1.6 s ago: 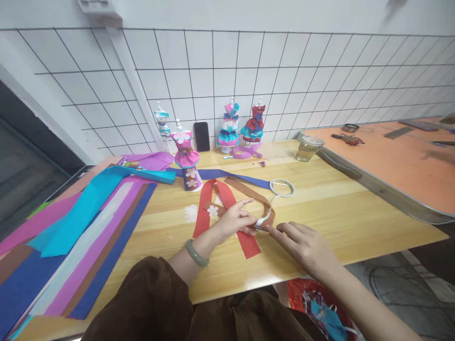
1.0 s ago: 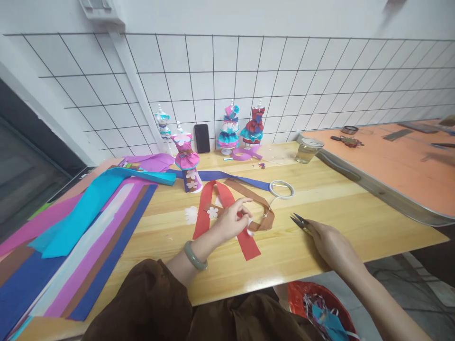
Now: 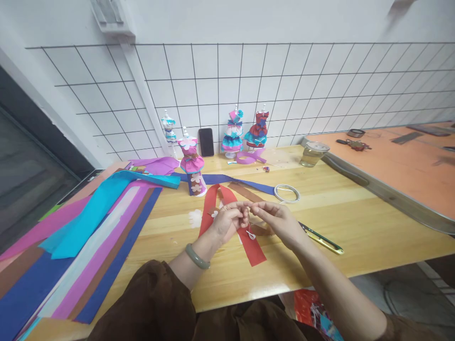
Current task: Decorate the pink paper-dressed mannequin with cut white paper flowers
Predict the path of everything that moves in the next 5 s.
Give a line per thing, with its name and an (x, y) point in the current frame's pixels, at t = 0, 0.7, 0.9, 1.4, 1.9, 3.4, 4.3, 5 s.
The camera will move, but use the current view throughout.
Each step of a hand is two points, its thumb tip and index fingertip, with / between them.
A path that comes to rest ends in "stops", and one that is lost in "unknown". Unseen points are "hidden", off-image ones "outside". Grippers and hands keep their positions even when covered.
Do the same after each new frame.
pink paper-dressed mannequin: (192, 163) (192, 163) (192, 163) (192, 163) (192, 163) (179, 172) (184, 173) (182, 173)
small piece of double-sided tape: (250, 208) (251, 209) (245, 202) (212, 158) (214, 153) (200, 168) (199, 169) (195, 171)
left hand: (244, 216)/(251, 206) (245, 217)/(254, 205) (241, 212)/(248, 196) (217, 187)/(220, 178) (172, 147)/(167, 139) (147, 125)/(171, 125) (155, 126)/(171, 124) (165, 128)/(172, 122)
right hand: (255, 208)/(248, 210) (252, 207)/(253, 212) (248, 204)/(248, 209) (215, 155)/(215, 157) (217, 152)/(215, 155) (204, 168)/(204, 171) (202, 169)/(201, 170) (205, 174)/(197, 171)

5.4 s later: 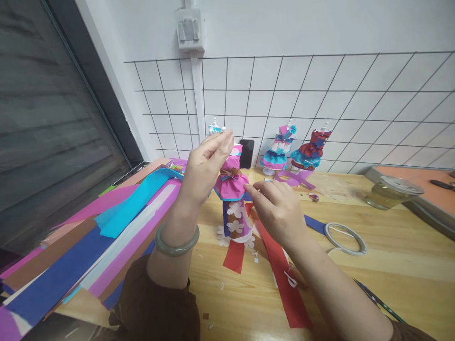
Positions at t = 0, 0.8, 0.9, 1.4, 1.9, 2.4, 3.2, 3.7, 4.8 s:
left hand: (233, 139)/(239, 134) (232, 139)/(234, 132) (234, 141)/(236, 132) (236, 156)/(236, 143) (238, 161)/(234, 142) (239, 185)/(213, 149) (240, 182)/(228, 158) (241, 181)/(234, 168) (242, 183)/(237, 170)
right hand: (255, 195)/(245, 188) (254, 194)/(244, 184) (253, 195)/(243, 183) (254, 199)/(240, 182) (251, 200)/(239, 184) (250, 201)/(240, 185) (251, 201)/(242, 184) (250, 201)/(242, 184) (243, 188)/(243, 184)

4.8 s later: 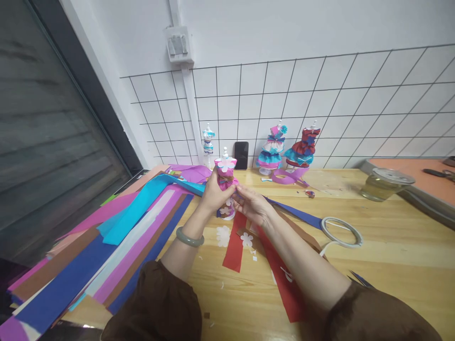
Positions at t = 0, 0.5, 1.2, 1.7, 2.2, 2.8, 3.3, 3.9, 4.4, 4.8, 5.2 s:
brown paper strip: (303, 234) (303, 234) (303, 234) (303, 234) (303, 234) (303, 234) (303, 234) (296, 254) (302, 274) stops
folded red paper strip: (270, 249) (270, 249) (270, 249) (270, 249) (270, 249) (270, 249) (270, 249) (270, 243) (278, 247) stops
white paper flower: (247, 240) (247, 240) (247, 240) (247, 240) (247, 240) (247, 240) (245, 230) (243, 217) (246, 243) (241, 234) (241, 219)
left hand: (235, 184)/(230, 172) (233, 183)/(226, 162) (232, 184)/(225, 161) (230, 183)/(219, 159) (230, 187)/(217, 157) (231, 182)/(214, 155) (226, 176)/(207, 153) (211, 163)/(197, 148) (214, 163)/(202, 149) (215, 164)/(204, 150) (232, 177)/(215, 155)
right hand: (237, 189)/(237, 185) (237, 188)/(237, 184) (240, 186)/(239, 182) (243, 182)/(239, 183) (242, 183)/(236, 184) (245, 193)/(242, 193) (249, 240)/(244, 243) (251, 225)/(244, 221) (254, 240)/(240, 239) (250, 232)/(239, 225) (247, 218)/(242, 219)

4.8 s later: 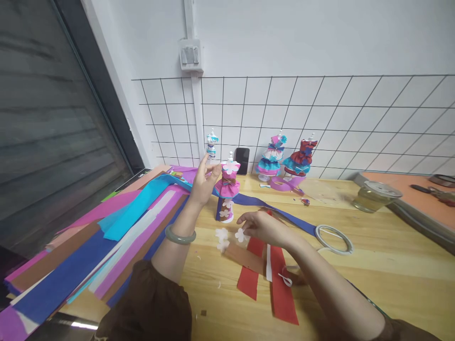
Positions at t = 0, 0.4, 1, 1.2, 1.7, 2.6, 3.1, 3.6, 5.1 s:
pink paper-dressed mannequin: (228, 188) (228, 187) (229, 188) (229, 188) (229, 189) (237, 196) (237, 196) (236, 193) (224, 182)
white paper flower: (240, 235) (241, 221) (239, 217) (239, 216) (237, 216) (248, 198) (248, 199) (248, 193) (237, 181)
left hand: (220, 167)/(209, 154) (235, 181)/(219, 159) (232, 181)/(217, 159) (234, 188)/(218, 160) (233, 189)/(220, 161) (239, 193)/(230, 160) (241, 194)/(231, 160) (240, 190)/(228, 158) (229, 181)/(215, 153)
right hand: (248, 233)/(238, 227) (246, 220)/(242, 221) (244, 215)/(241, 218) (243, 216)/(241, 219) (243, 214)/(241, 216) (254, 197)/(252, 196) (253, 197)/(254, 195) (255, 193)/(253, 192) (254, 195)/(252, 192)

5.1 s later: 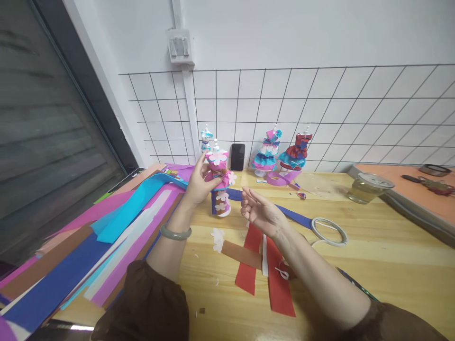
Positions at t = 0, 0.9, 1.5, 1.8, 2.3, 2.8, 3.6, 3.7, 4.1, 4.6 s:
left hand: (224, 178)/(208, 150) (223, 183)/(211, 156) (210, 175)/(207, 154) (203, 167)/(202, 154) (179, 159)/(185, 156) (182, 160)/(190, 157) (181, 159)/(188, 157) (180, 159)/(188, 157) (184, 159)/(189, 158) (188, 163)/(189, 160)
right hand: (249, 191)/(247, 189) (249, 193)/(248, 189) (245, 195)/(245, 191) (243, 198)/(242, 194) (224, 231)/(221, 224) (224, 235)/(217, 224) (221, 229)/(222, 229) (221, 230)/(224, 229) (218, 233)/(218, 236) (219, 234)/(219, 234)

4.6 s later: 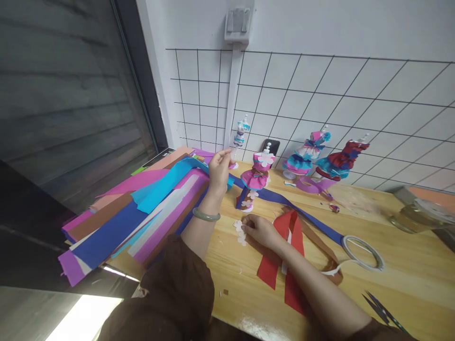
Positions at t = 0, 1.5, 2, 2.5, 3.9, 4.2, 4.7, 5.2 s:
white paper flower: (240, 225) (238, 220) (238, 218) (236, 216) (238, 217) (241, 222) stops
white paper flower: (242, 239) (242, 239) (242, 239) (243, 226) (239, 234) (243, 227) stops
left hand: (231, 155)/(231, 151) (239, 219)/(238, 207) (240, 221)/(238, 207) (238, 217)/(236, 205) (239, 216)/(237, 206) (245, 220)/(243, 211) (250, 224)/(245, 213) (249, 228)/(247, 214)
right hand: (245, 228)/(244, 227) (249, 223)/(246, 222) (250, 238)/(247, 233) (248, 229)/(248, 231) (245, 233)/(245, 237) (249, 224)/(247, 227) (249, 224)/(246, 226) (245, 225)/(245, 214)

